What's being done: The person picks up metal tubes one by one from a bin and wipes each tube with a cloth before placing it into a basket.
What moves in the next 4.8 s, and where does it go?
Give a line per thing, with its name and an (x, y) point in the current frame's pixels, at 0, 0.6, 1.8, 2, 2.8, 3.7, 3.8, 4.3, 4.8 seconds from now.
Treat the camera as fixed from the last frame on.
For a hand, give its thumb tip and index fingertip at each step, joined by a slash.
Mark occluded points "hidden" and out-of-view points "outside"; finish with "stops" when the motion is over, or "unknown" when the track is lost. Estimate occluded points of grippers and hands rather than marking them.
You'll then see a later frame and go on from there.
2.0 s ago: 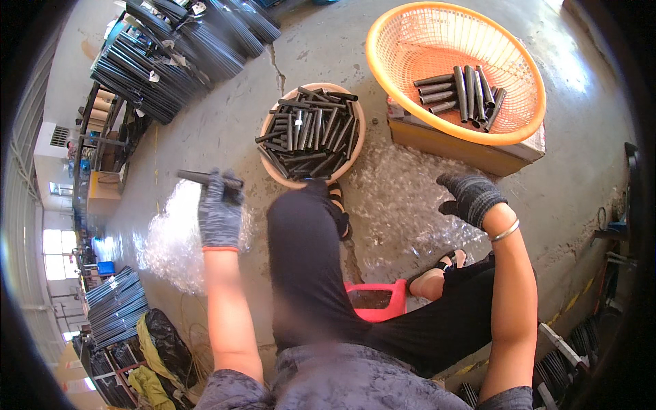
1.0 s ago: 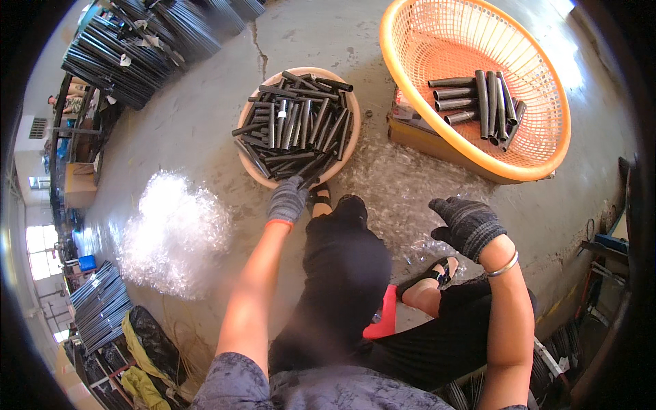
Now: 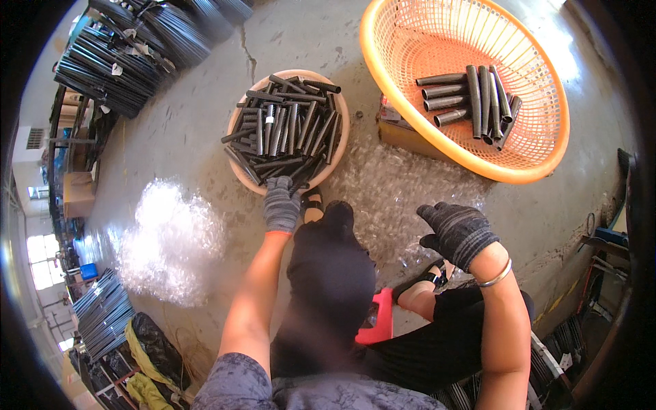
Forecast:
dark metal tube: (475, 100) (475, 100) (475, 100) (463, 97) (385, 263) (395, 247) (398, 250) (413, 278) (403, 260)
left hand: (295, 192)/(289, 181) (311, 187)/(293, 161) (472, 100)/(473, 96) (465, 116)/(467, 117) (424, 252)/(429, 170) (413, 236)/(412, 166) (422, 242)/(418, 172) (431, 270)/(433, 206) (428, 253)/(418, 208)
right hand: (429, 242)/(427, 216) (427, 242)/(425, 215) (436, 234)/(436, 204) (446, 219)/(440, 208) (460, 206)/(446, 162) (426, 227)/(426, 181) (426, 220)/(424, 187) (446, 199)/(439, 193) (431, 233)/(430, 214)

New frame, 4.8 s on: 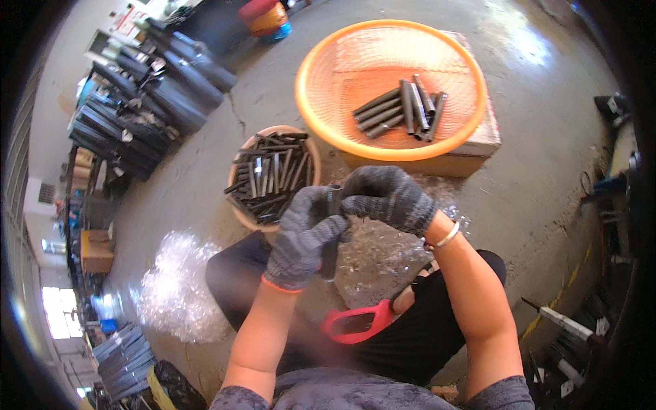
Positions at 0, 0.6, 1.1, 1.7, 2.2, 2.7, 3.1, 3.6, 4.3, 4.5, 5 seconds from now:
dark metal tube: (331, 233) (321, 246) (312, 255) (330, 267) (344, 296) (342, 306) (340, 303) (338, 302) (343, 298) (348, 305) (343, 301)
small flat blade: hidden hidden hidden (435, 244) (376, 275) (376, 280) (372, 280) (367, 279) (366, 281) (366, 279) (379, 269)
left hand: (343, 221)/(333, 194) (328, 235)/(324, 209) (319, 241)/(317, 220) (345, 276)/(332, 257) (342, 310)/(341, 283) (353, 327)/(346, 287) (341, 316)/(341, 281) (336, 312)/(334, 281) (335, 311)/(334, 284) (339, 312)/(335, 285) (352, 317)/(345, 283)
right hand: (347, 210)/(346, 197) (466, 145)/(479, 123) (471, 136)/(474, 135) (456, 248)/(455, 242) (366, 293)/(373, 287) (371, 298)/(374, 290) (365, 299)/(367, 293) (362, 299)/(364, 293) (362, 296)/(365, 292) (359, 291)/(363, 293) (368, 284)/(374, 287)

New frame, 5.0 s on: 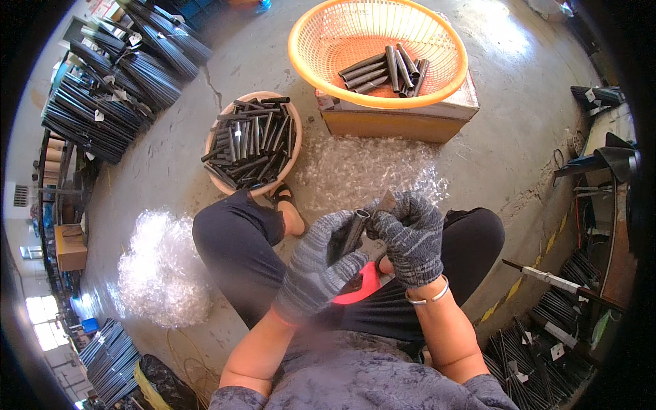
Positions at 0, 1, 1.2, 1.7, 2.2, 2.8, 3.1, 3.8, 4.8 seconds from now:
dark metal tube: (352, 238) (335, 245) (328, 229) (351, 227) (296, 269) (307, 263) (309, 269) (309, 263) (311, 251)
small flat blade: (385, 203) (465, 134) (449, 111) hidden hidden hidden hidden hidden hidden
clear plastic film strip: hidden (348, 197) (341, 181) (373, 176) (359, 206) (376, 197) (382, 194) hidden hidden
left hand: (362, 256)/(353, 218) (350, 230)/(352, 218) (347, 212)/(347, 202) (370, 214)/(377, 188) (311, 273)/(323, 237) (323, 253)/(323, 214) (316, 240)/(328, 224) (314, 238)/(327, 224) (324, 247)/(335, 226)
right hand: (376, 219)/(382, 221) (463, 132)/(465, 136) (452, 102)/(450, 102) (375, 210)/(357, 158) (402, 177)/(400, 192) (346, 224)/(335, 208) (425, 170)/(423, 170) (428, 169)/(422, 151) (403, 184)/(396, 162)

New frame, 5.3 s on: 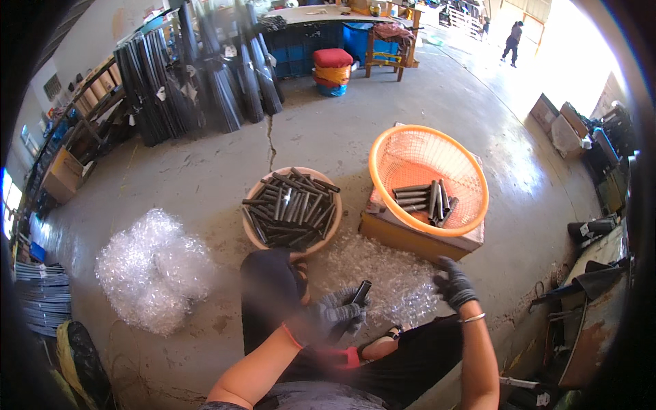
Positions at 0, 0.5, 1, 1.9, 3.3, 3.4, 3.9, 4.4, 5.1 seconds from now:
dark metal tube: (351, 310) (355, 310) (351, 311) (353, 309) (369, 303) (372, 297) (373, 299) (371, 300) (357, 291)
left hand: (359, 311)/(370, 300) (361, 309)/(372, 300) (351, 317)/(360, 309) (353, 317)/(362, 310) (358, 321)/(366, 309) (359, 320)/(370, 303) (357, 325)/(370, 305) (363, 322)/(374, 305) (363, 320)/(373, 304)
right hand: (433, 283)/(432, 271) (409, 287)/(404, 273) (398, 293)/(390, 281) (412, 286)/(406, 276) (408, 294)/(403, 275) (384, 315)/(374, 297) (388, 308)/(383, 289) (394, 310)/(384, 288) (437, 289)/(438, 283)

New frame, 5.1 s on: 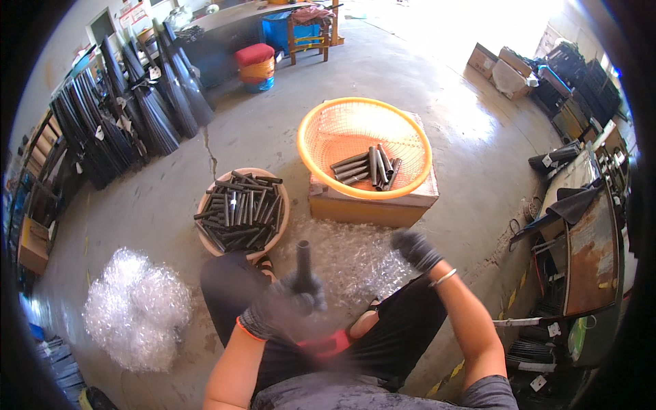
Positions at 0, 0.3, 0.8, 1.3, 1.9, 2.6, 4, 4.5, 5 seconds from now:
dark metal tube: (303, 277) (323, 274) (317, 280) (309, 278) (318, 272) (305, 266) (287, 256) (202, 259) (212, 264)
clear plastic film strip: (364, 264) (343, 283) hidden hidden hidden (357, 264) hidden (328, 236) (292, 254)
left hand: (318, 304)/(324, 285) (325, 297)/(331, 282) (320, 303)/(327, 287) (316, 306)/(325, 290) (323, 300)/(329, 283) (307, 306)/(318, 288) (300, 298)/(310, 284) (232, 259)/(239, 241) (241, 268)/(242, 251)
right hand: (395, 253)/(394, 246) (352, 294)/(335, 257) (371, 264)/(367, 235) (390, 257)/(387, 234) (347, 293)/(335, 267) (393, 246)/(395, 243) (326, 297)/(309, 270) (444, 225)/(444, 222) (328, 255)/(326, 249)

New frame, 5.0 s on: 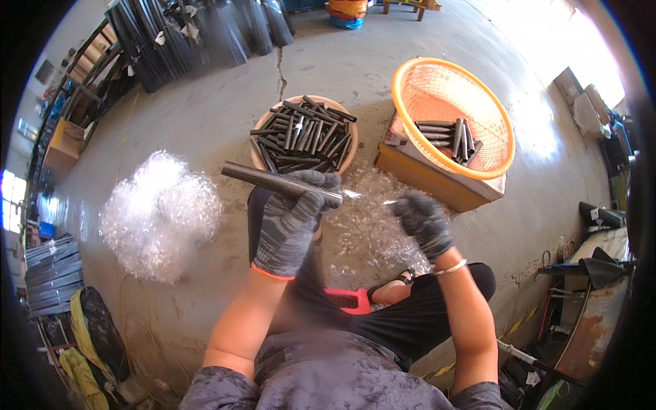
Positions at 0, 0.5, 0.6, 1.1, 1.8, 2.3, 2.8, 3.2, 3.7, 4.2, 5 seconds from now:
dark metal tube: (281, 184) (317, 187) (323, 187) (355, 212) (301, 182) (289, 172) (300, 143) (310, 172) (318, 171) hidden hidden
clear plastic film strip: (369, 199) (371, 213) (378, 214) (415, 225) hidden hidden hidden hidden hidden hidden hidden
left hand: (318, 199)/(321, 179) (349, 208)/(348, 189) (356, 208)/(355, 188) (383, 227)/(381, 206) (328, 201)/(332, 172) (320, 188)/(317, 164) (296, 167)/(288, 151) (309, 183)/(302, 172) (317, 180)/(322, 164) (319, 190)/(325, 162) (441, 145)/(445, 136)
right hand: (399, 212)/(398, 205) (429, 224)/(436, 183) (381, 239)/(385, 190) (437, 232)/(433, 226) (383, 235)/(381, 199) (399, 253)/(395, 230) (401, 238)/(398, 221) (405, 235)/(404, 222) (403, 236)/(401, 220) (401, 236)/(398, 219) (404, 227)/(404, 214)

